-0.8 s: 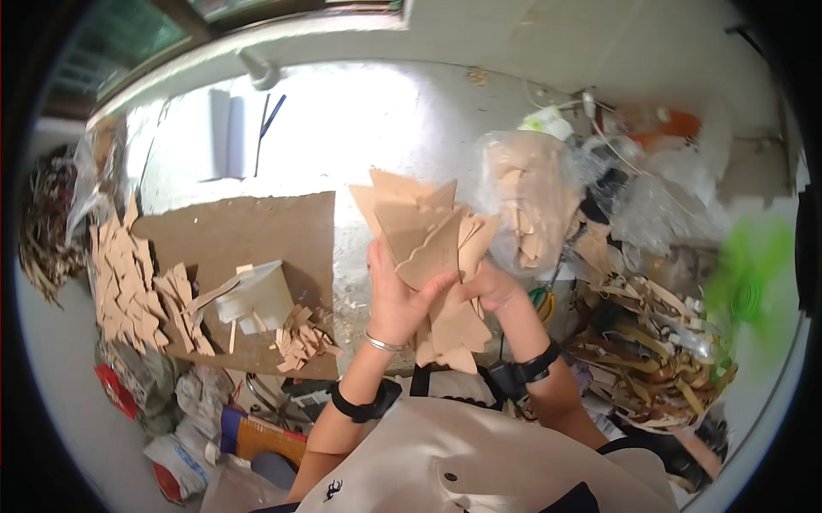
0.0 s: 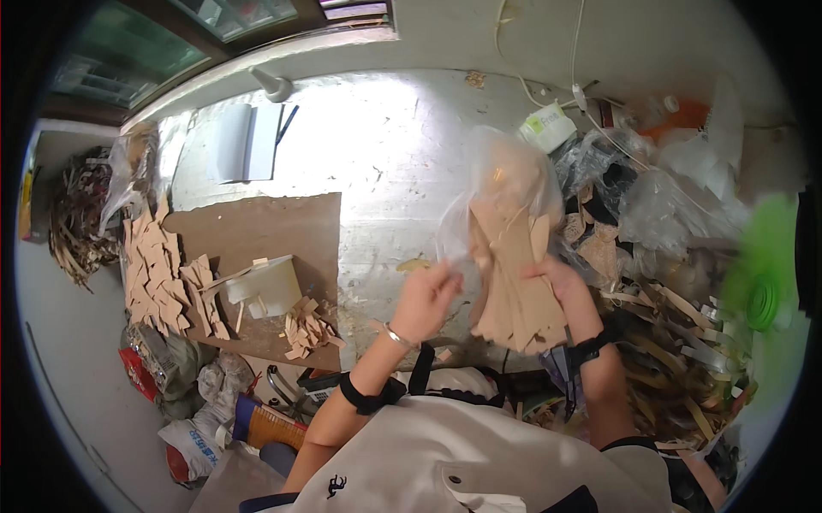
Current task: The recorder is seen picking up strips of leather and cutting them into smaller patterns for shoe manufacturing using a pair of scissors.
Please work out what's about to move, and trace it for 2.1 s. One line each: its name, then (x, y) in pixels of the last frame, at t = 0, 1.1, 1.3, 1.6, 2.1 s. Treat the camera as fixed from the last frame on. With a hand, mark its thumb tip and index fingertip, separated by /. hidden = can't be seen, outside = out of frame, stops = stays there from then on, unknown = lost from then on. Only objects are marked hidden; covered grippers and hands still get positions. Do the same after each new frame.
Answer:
stack of tan leather pieces: (516, 276) (411, 350) (410, 348) (407, 360) (412, 350)
clear plastic bag: (501, 203) (420, 376) (406, 379) (401, 392) (405, 367)
left hand: (459, 290)/(469, 278) (329, 384)/(334, 362) (332, 367)/(340, 364) (398, 392)/(404, 390) (430, 368)/(424, 357)
right hand: (525, 269)/(512, 251) (504, 366)/(525, 358) (493, 390)/(504, 387) (445, 400)/(433, 379) (436, 351)/(426, 354)

